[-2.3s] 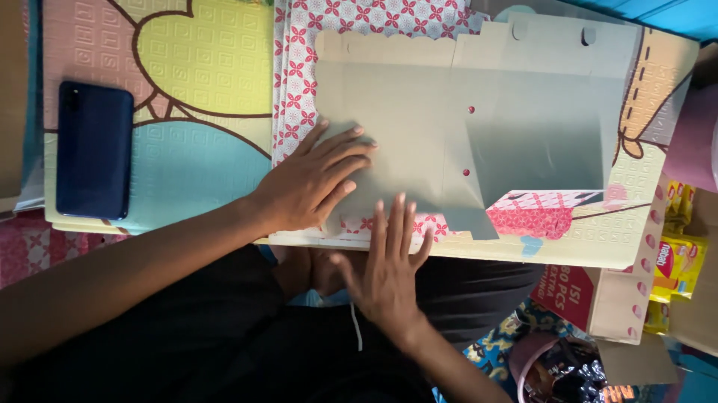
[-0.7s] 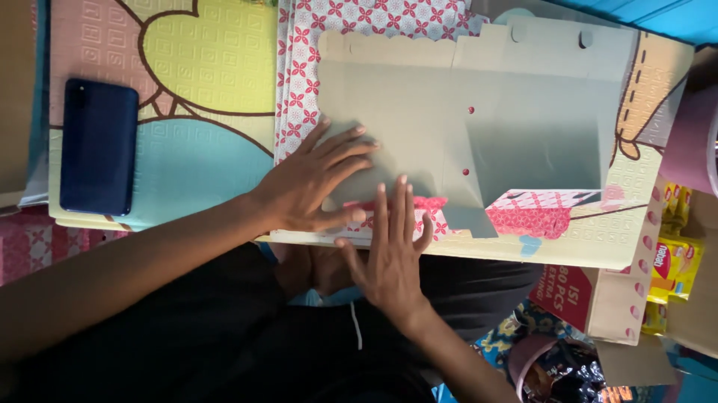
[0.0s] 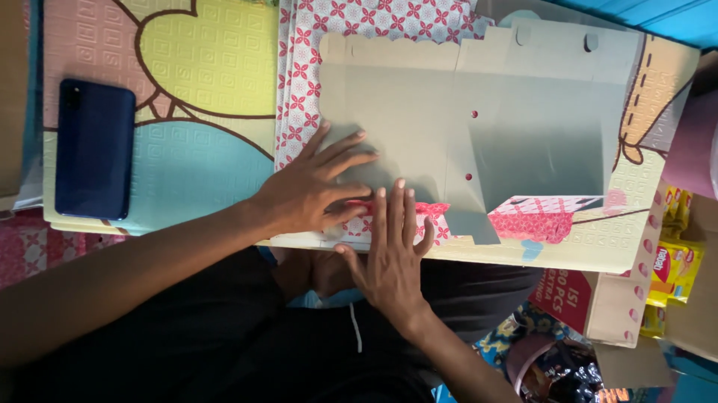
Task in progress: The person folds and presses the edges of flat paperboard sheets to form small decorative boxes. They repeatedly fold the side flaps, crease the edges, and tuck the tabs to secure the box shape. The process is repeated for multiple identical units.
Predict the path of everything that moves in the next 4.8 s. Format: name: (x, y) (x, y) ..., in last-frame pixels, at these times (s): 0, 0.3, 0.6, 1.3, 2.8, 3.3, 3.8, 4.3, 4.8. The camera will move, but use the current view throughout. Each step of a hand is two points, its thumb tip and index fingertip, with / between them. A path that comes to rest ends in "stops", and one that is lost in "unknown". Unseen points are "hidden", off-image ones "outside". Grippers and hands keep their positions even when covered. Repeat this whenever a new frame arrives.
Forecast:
flat paperboard box sheet with pink pattern: (468, 132) (466, 132) (466, 130) (468, 131) (470, 130) (471, 132) (474, 131) (456, 128) (425, 122)
left hand: (360, 212)/(364, 195) (360, 210)/(361, 201) (357, 210)/(359, 201) (357, 208)/(358, 200) (363, 207)/(363, 199) (364, 206)/(365, 197) (365, 222)/(364, 205) (349, 248)/(368, 208) (294, 246)/(297, 186)
right hand: (333, 244)/(381, 190) (333, 239)/(382, 186) (332, 248)/(378, 198) (333, 246)/(375, 200) (338, 244)/(390, 193) (341, 232)/(392, 176) (391, 222)/(410, 190) (397, 219)/(397, 216) (386, 186)/(388, 181)

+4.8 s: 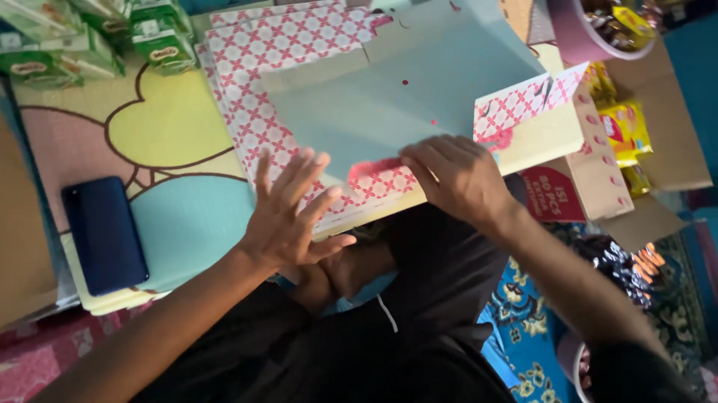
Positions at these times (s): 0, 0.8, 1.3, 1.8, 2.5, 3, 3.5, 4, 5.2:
flat paperboard box sheet with pink pattern: (415, 95) (377, 118) (382, 127) (378, 131) (376, 128) (372, 130) stops
left hand: (354, 237)/(341, 183) (327, 211)/(312, 174) (287, 212)/(295, 189) (306, 198)/(306, 168) (323, 205)/(313, 159) (319, 217)/(310, 164) (320, 227)/(307, 171) (309, 243)/(296, 183) (320, 234)/(305, 169)
right hand: (406, 158)/(406, 154) (306, 149)/(300, 142) (310, 129)/(274, 104) (313, 162)/(272, 133) (316, 154)/(274, 134) (332, 159)/(292, 139) (331, 169)/(288, 145) (330, 179)/(285, 154) (344, 176)/(300, 150)

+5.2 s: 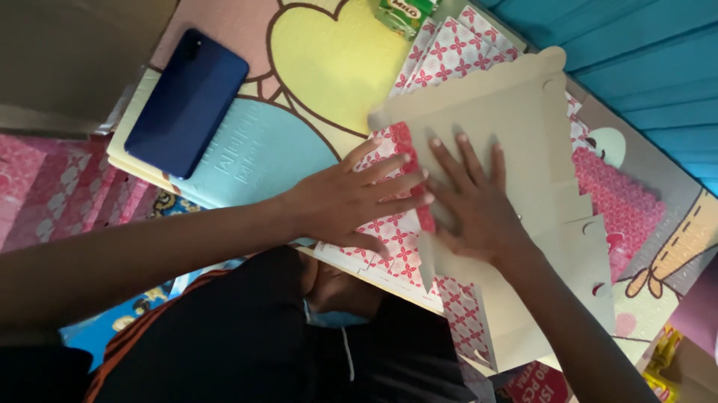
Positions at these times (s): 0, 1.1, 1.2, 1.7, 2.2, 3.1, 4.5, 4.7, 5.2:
left hand: (385, 262)/(420, 200) (381, 259)/(418, 196) (398, 254)/(429, 193) (390, 259)/(425, 196) (377, 254)/(418, 214) (383, 268)/(421, 216) (393, 243)/(412, 181) (391, 243)/(409, 183) (393, 272)/(418, 210)
right hand: (431, 226)/(419, 174) (437, 235)/(428, 202) (433, 231)/(441, 217) (434, 232)/(429, 204) (442, 232)/(434, 225) (446, 230)/(444, 220) stops

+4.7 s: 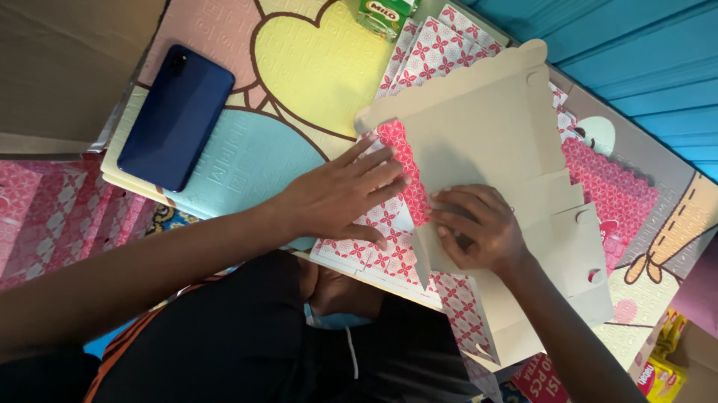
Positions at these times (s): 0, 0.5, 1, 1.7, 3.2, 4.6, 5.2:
left hand: (384, 241)/(400, 179) (387, 270)/(410, 206) (405, 264)/(433, 206) (392, 263)/(432, 189) (351, 268)/(397, 208) (374, 264)/(421, 199) (369, 267)/(418, 201)
right hand: (441, 223)/(434, 216) (439, 224)/(432, 214) (447, 216)/(445, 203) (440, 221)/(436, 209) (436, 223)/(421, 201) (439, 225)/(428, 211) (436, 225)/(429, 214)

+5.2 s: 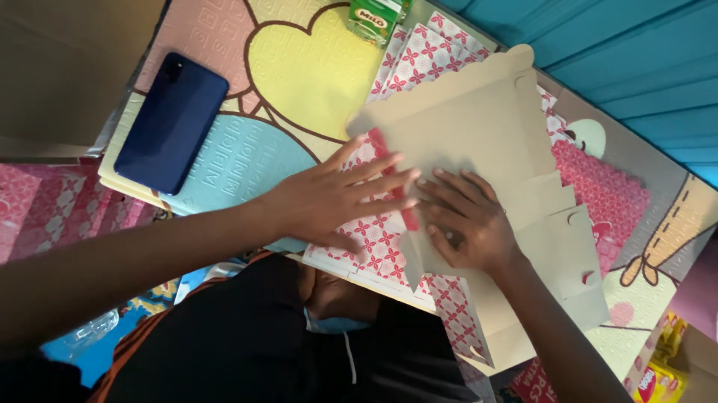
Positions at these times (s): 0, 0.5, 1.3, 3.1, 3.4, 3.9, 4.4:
flat paperboard box sheet with pink pattern: (485, 210) (493, 219) (492, 244) (468, 355) (416, 252) (446, 228) (470, 236)
left hand: (363, 265)/(411, 200) (397, 253)/(428, 192) (366, 251)/(381, 222) (121, 285)/(111, 242) (85, 263)/(88, 216) (305, 225)/(312, 212) (466, 290)/(480, 286)
right hand: (430, 224)/(423, 213) (433, 228)/(429, 211) (441, 213)/(421, 202) outside (581, 295)/(578, 286) (558, 278)/(566, 254) (562, 277)/(572, 261)

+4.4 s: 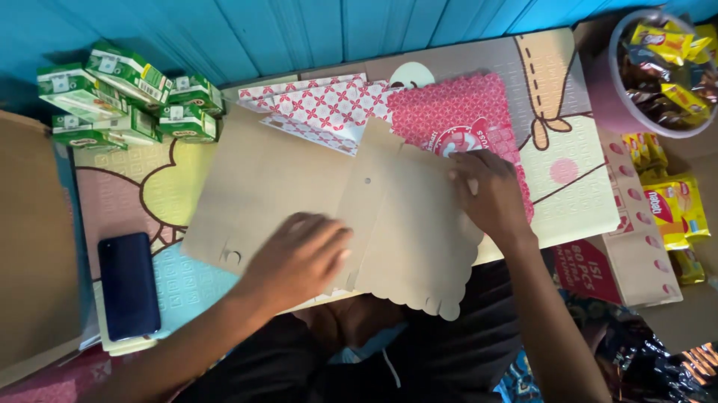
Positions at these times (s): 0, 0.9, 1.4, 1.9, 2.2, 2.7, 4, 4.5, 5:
flat paperboard box sheet with pink pattern: (340, 204) (341, 215) (341, 211) (336, 211) (334, 208) (334, 209) (327, 207) stops
left hand: (344, 247)/(351, 236) (429, 219)/(412, 183) (431, 225)/(419, 182) (429, 227)/(418, 183) (430, 225)/(418, 184) (439, 229)/(423, 189) (441, 242)/(429, 195) stops
right hand: (454, 176)/(450, 159) (431, 172)/(427, 163) (428, 177)/(424, 172) (426, 179)/(426, 175) (428, 181)/(429, 177) (437, 182)/(437, 179) (446, 184)/(444, 181) (440, 188)/(440, 184) (449, 188)/(450, 186)

